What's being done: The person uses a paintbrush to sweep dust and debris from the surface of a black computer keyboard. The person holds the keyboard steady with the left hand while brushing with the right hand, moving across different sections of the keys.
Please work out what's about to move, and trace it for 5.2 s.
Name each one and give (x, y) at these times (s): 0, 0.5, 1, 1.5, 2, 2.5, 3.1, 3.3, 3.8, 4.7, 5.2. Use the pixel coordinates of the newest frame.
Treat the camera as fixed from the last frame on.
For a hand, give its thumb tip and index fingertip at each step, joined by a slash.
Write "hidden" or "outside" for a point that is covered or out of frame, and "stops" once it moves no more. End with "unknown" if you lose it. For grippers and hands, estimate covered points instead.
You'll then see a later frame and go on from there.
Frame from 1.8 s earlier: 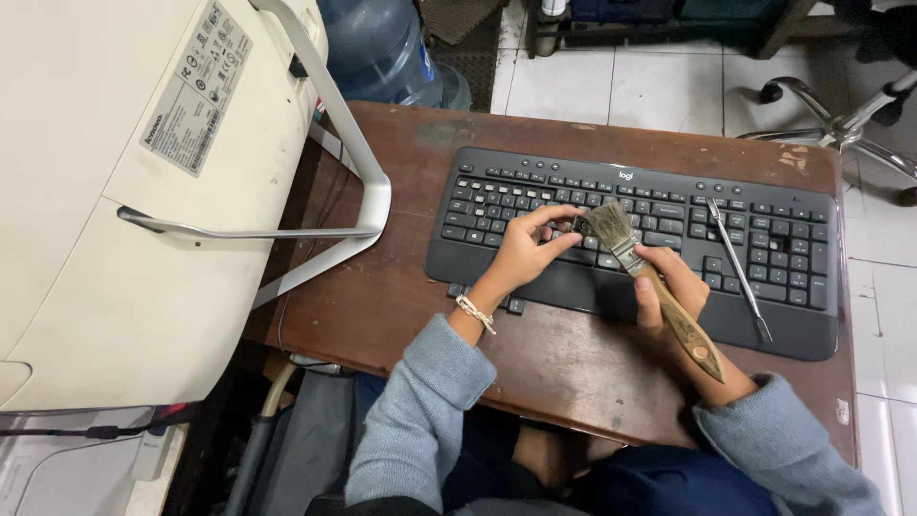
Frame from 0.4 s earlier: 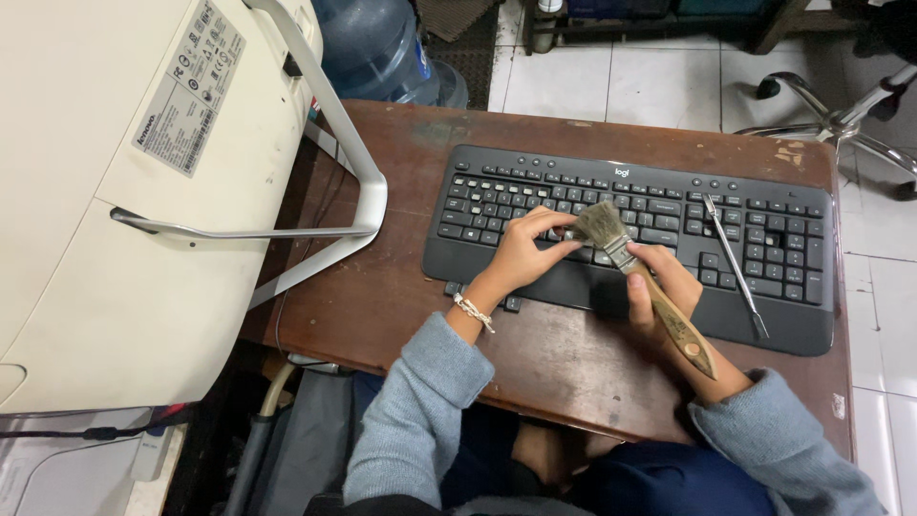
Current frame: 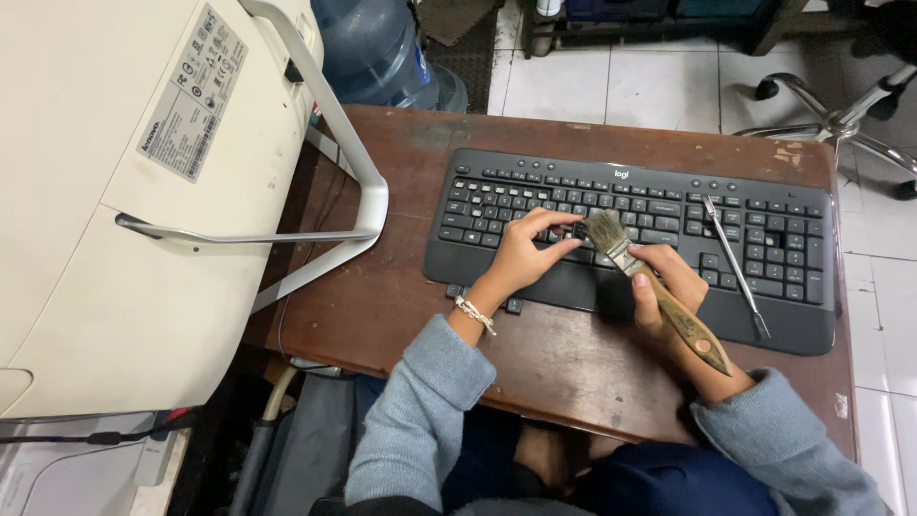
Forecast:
black keycap: (580, 229) (573, 228) (569, 237) (575, 230) (572, 225) (562, 241) (548, 215) (519, 188) (545, 192) stops
left hand: (579, 242)/(579, 218) (574, 241)/(575, 217) (574, 243)/(581, 222) (574, 243)/(576, 218) (574, 238)/(576, 212) (580, 249)/(587, 225) (550, 227)/(553, 207) (514, 203)/(521, 182) (543, 202)/(543, 192) stops
right hand: (639, 273)/(628, 248) (636, 291)/(620, 265) (636, 289)/(624, 260) (645, 269)/(635, 242) (637, 286)/(621, 261) (625, 298)/(609, 267) (621, 285)/(613, 258) (626, 280)/(616, 250) stops

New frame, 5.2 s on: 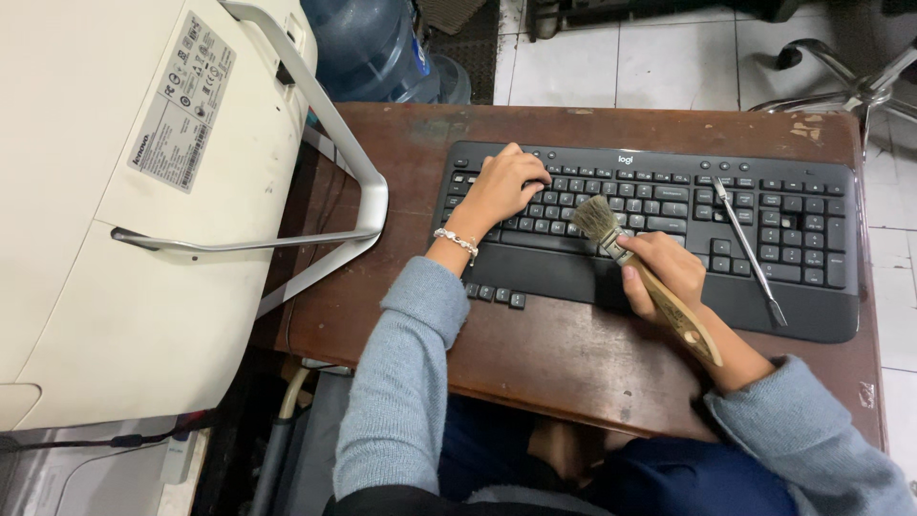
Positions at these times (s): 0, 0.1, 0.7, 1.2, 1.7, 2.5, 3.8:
wooden-handled paintbrush: (648, 278) (648, 278) (644, 279) (636, 278) (630, 281) (644, 225) (609, 249)
black keycap: (545, 182) (545, 182) (537, 186) (529, 191) (529, 191) hidden hidden
black keycap: hidden hidden hidden hidden hidden (466, 147) (533, 201)
left hand: (541, 188)/(546, 185) (541, 188)/(546, 186) (549, 204)/(546, 192) (499, 209)/(509, 186) (518, 316)/(523, 296) (482, 154)/(463, 127) (540, 209)/(537, 185)
right hand: (627, 268)/(617, 242) (628, 269)/(618, 243) (623, 271)/(616, 245) (617, 269)/(609, 243) (612, 273)/(601, 248) (616, 203)/(626, 186) (589, 235)/(591, 208)

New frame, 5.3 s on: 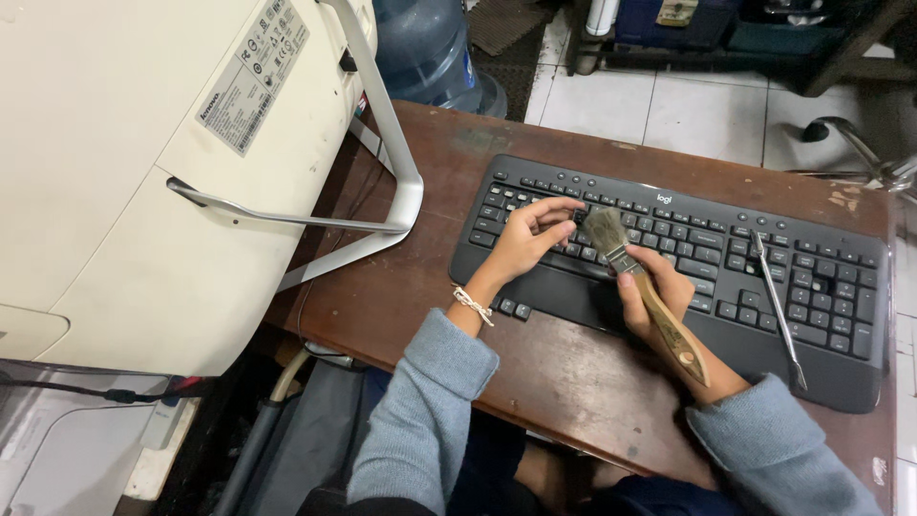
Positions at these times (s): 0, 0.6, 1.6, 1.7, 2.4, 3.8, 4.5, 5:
wooden-handled paintbrush: (645, 292) (668, 274) (658, 279) (656, 280) (652, 281) (641, 286) (632, 292) (632, 294)
black keycap: (580, 216) (579, 220) (563, 206) (563, 205) (563, 205) hidden hidden hidden
left hand: (573, 225)/(579, 204) (574, 227)/(575, 206) (564, 211)/(566, 207) (563, 210)/(566, 207) (560, 214)/(565, 207) (573, 233)/(568, 227) (524, 331)/(535, 304) (530, 325)/(528, 300)
right hand: (626, 274)/(632, 250) (657, 248)/(662, 224) (644, 255)/(651, 234) (644, 254)/(651, 233) (632, 259)/(640, 237) (618, 267)/(622, 245) (607, 275)/(607, 252) (605, 277)/(605, 254)

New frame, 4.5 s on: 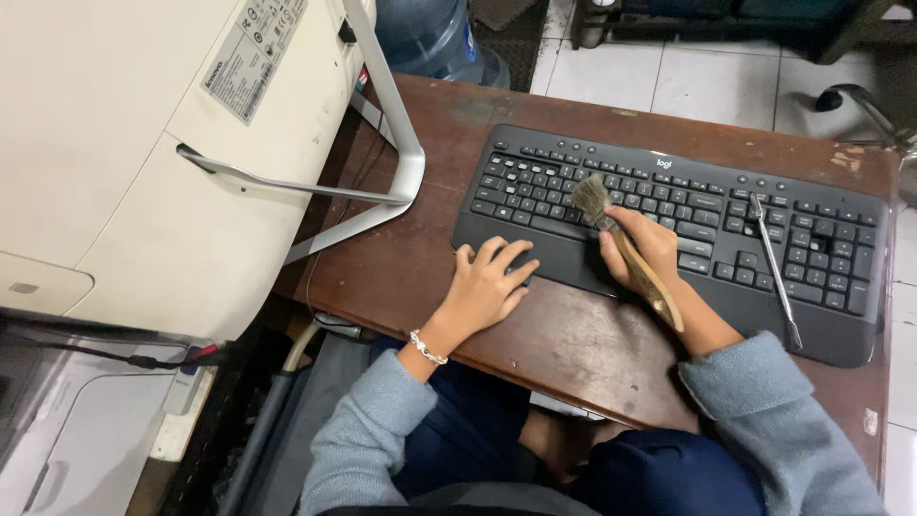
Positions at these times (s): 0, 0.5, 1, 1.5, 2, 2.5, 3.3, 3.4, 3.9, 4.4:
wooden-handled paintbrush: (629, 251) (628, 253) (626, 256) (643, 237) (628, 252) (639, 244) (643, 248) (643, 247) (646, 250) (637, 259)
left hand: (523, 293)/(534, 266) (530, 287)/(527, 262) (529, 286)/(528, 267) (585, 193)/(584, 166) (574, 198)/(582, 159) (580, 200)/(573, 168) (584, 191)/(590, 176) (584, 189)/(591, 176) (575, 179)/(584, 166) (582, 190)/(592, 172)
right hand: (604, 235)/(604, 212) (602, 237)/(602, 214) (600, 239)/(602, 217) (623, 221)/(620, 196) (601, 241)/(605, 214) (625, 225)/(622, 197) (629, 231)/(632, 199) (630, 228)/(634, 199) (630, 231)/(631, 203) (617, 245)/(614, 216)

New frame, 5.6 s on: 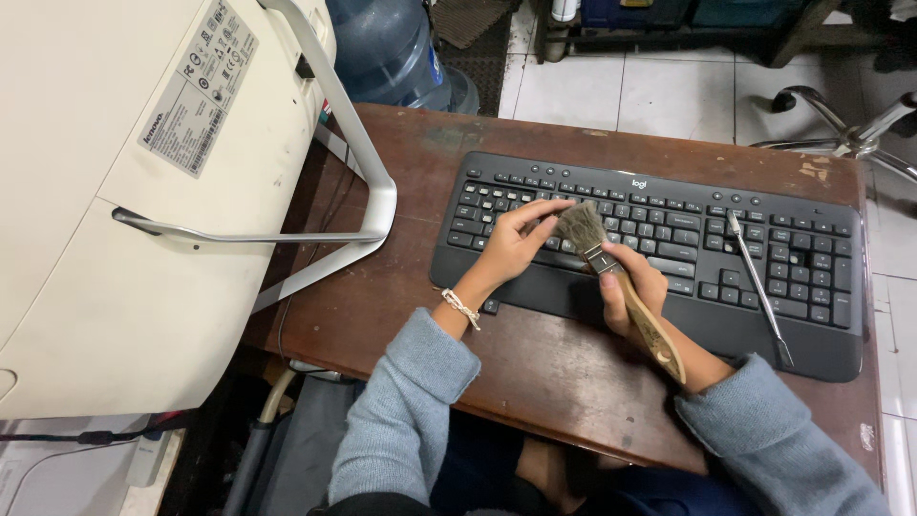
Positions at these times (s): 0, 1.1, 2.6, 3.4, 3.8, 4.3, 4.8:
wooden-handled paintbrush: (623, 290) (604, 294) (604, 296) (624, 286) (621, 296) (623, 284) (639, 267)
black keycap: (563, 214) (539, 236) (541, 238) (560, 216) (552, 212) (563, 221) (521, 188)
left hand: (557, 215)/(573, 200) (546, 230)/(564, 207) (557, 243)/(560, 201) (563, 227)/(568, 199) (553, 218)/(559, 196) (566, 236)/(570, 205) (517, 197)/(526, 177)
right hand: (608, 275)/(603, 243) (582, 282)/(580, 253) (582, 282)/(580, 255) (598, 266)/(596, 241) (597, 275)/(591, 249) (609, 272)/(605, 242) (625, 244)/(624, 219)

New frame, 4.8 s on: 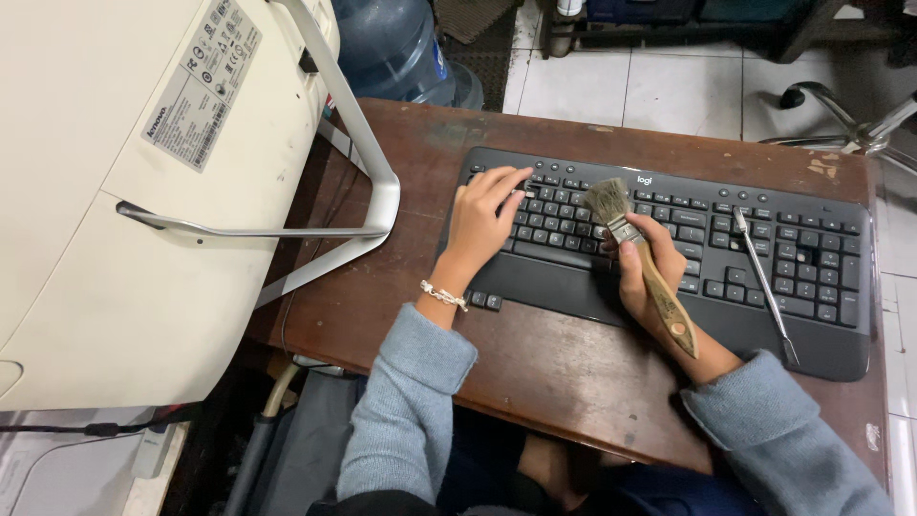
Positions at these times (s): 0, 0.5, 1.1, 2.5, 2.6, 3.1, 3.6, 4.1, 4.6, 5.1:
wooden-handled paintbrush: (643, 264) (637, 268) (634, 273) (621, 279) (620, 280) (617, 285) (621, 296) (622, 295) (629, 283) (629, 277)
black keycap: hidden (462, 295) (462, 295) (462, 295) (470, 290) (511, 259) (562, 221) (553, 235) (565, 224) (566, 223)
left hand: (521, 193)/(530, 172) (518, 194)/(522, 178) (526, 199)/(528, 191) (504, 233)/(513, 211) (500, 290)/(505, 266) (494, 316)/(495, 300) (561, 227)/(572, 199) (562, 234)/(560, 183) (566, 233)/(561, 191) (569, 233)/(561, 193)
right hand: (630, 240)/(629, 215) (622, 248)/(622, 224) (616, 251)/(614, 224) (599, 261)/(596, 235) (598, 264)/(595, 238) (592, 268)/(589, 243) (601, 284)/(602, 250) (597, 280)/(589, 251) (612, 264)/(608, 236) (616, 257)/(612, 230)

